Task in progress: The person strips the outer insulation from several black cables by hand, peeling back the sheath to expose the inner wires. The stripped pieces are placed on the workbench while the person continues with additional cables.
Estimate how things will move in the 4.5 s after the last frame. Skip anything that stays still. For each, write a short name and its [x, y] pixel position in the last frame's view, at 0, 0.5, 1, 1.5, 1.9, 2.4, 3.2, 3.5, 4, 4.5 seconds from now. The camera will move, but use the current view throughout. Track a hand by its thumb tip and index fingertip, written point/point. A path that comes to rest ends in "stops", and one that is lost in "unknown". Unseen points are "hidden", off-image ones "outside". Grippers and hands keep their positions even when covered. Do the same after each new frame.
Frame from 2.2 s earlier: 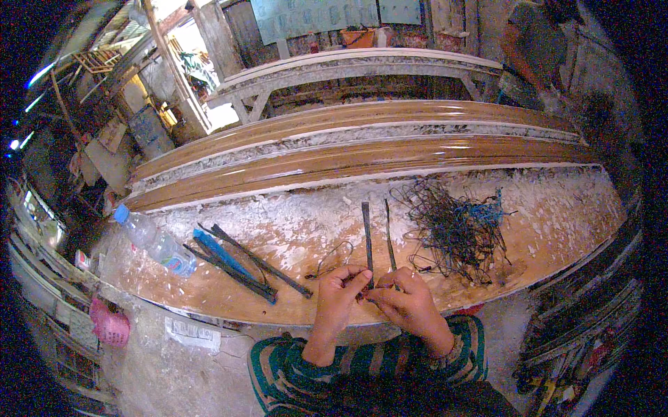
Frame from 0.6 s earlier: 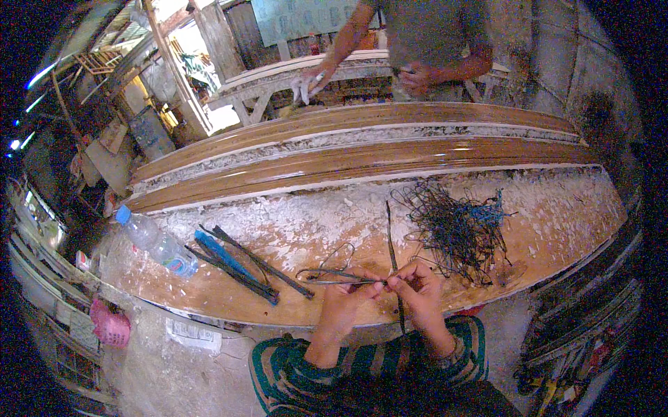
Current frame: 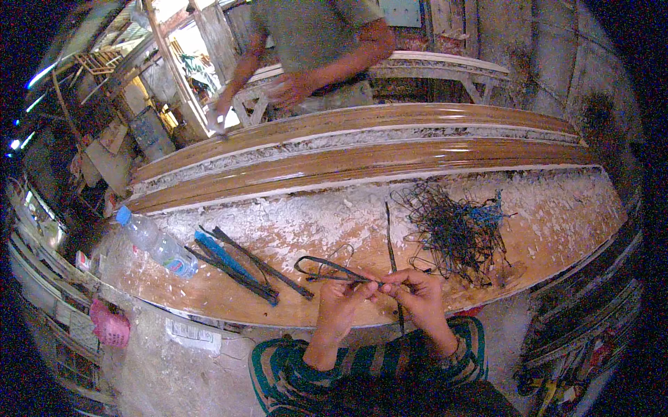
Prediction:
black cable with split sheath: [334, 271] [343, 293] [380, 284] [392, 248] [408, 258] [409, 264] [411, 264] [386, 282] [415, 271] [409, 271]
left hand: [373, 284]/[372, 279] [380, 295]/[374, 289] [381, 300]/[370, 298] [379, 286]/[376, 285] [378, 290]/[375, 286] [376, 295]/[367, 267] [376, 295]/[375, 287] [385, 302]/[378, 294] [380, 303]/[353, 284] [381, 304]/[375, 295]
right hand: [385, 290]/[385, 284] [385, 294]/[388, 294] [387, 288]/[388, 287] [389, 290]/[393, 287] [389, 301]/[387, 298] [388, 302]/[384, 300] [385, 295]/[389, 292] stops

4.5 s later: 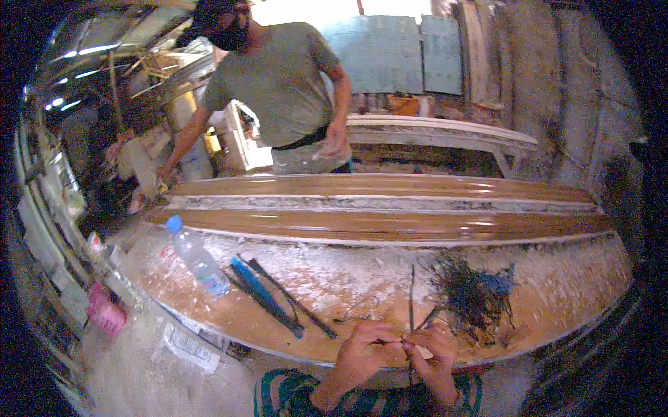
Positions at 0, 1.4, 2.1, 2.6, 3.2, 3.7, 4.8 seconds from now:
black cable with split sheath: [426, 322] [404, 342] [425, 340] [411, 350] [405, 352] [407, 341] [415, 342]
left hand: [397, 347]/[393, 339] [407, 340]/[403, 334] [415, 343]/[414, 337] [413, 347]/[412, 339] [405, 332]/[403, 332] [404, 330]/[401, 327] [417, 349]/[417, 319]
right hand: [405, 346]/[407, 338] [413, 342]/[413, 341] [427, 341]/[435, 336] [416, 347]/[418, 344] [413, 336]/[414, 328] [408, 337]/[407, 345] [429, 334]/[427, 334]

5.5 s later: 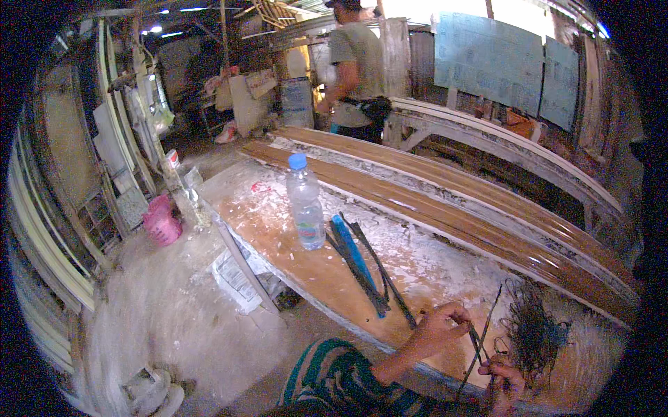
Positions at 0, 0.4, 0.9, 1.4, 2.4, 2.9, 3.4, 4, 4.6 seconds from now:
black cable with split sheath: [477, 342] [494, 361] [489, 354] [434, 339] [508, 378] [445, 341] [450, 349] [501, 372] [486, 345]
left hand: [468, 327]/[468, 320] [476, 371]/[474, 364] [468, 354]/[464, 348] [438, 310]/[439, 306] [487, 412]/[483, 402] [447, 312]/[441, 310] [458, 324]/[457, 322] [487, 392]/[488, 385] [468, 339]/[464, 333]
right hand: [494, 375]/[493, 363] [504, 354]/[525, 339] [505, 360]/[510, 351] [422, 382]/[426, 372] [526, 355]/[532, 347] [442, 377]/[450, 369] [433, 381]/[440, 373] [513, 351]/[518, 348] [507, 354]/[510, 349]

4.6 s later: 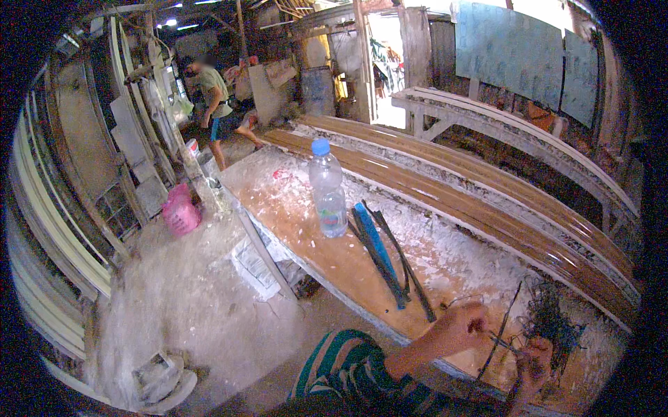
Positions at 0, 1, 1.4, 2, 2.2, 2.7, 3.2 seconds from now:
black cable with split sheath: [503, 343] [508, 349] [520, 372] [459, 337] [470, 337] [471, 338] [476, 353]
left hand: [486, 335]/[482, 329] [492, 360]/[492, 352] [495, 399]/[495, 383] [476, 306]/[466, 305] [481, 309]/[469, 306] [484, 314]/[471, 311] [490, 334]/[485, 330]
right hand: [522, 353]/[526, 349] [525, 350]/[530, 345] [541, 346]/[544, 341] [447, 369]/[448, 359] [463, 368]/[463, 358] [460, 373]/[465, 368] [473, 371]/[479, 366]

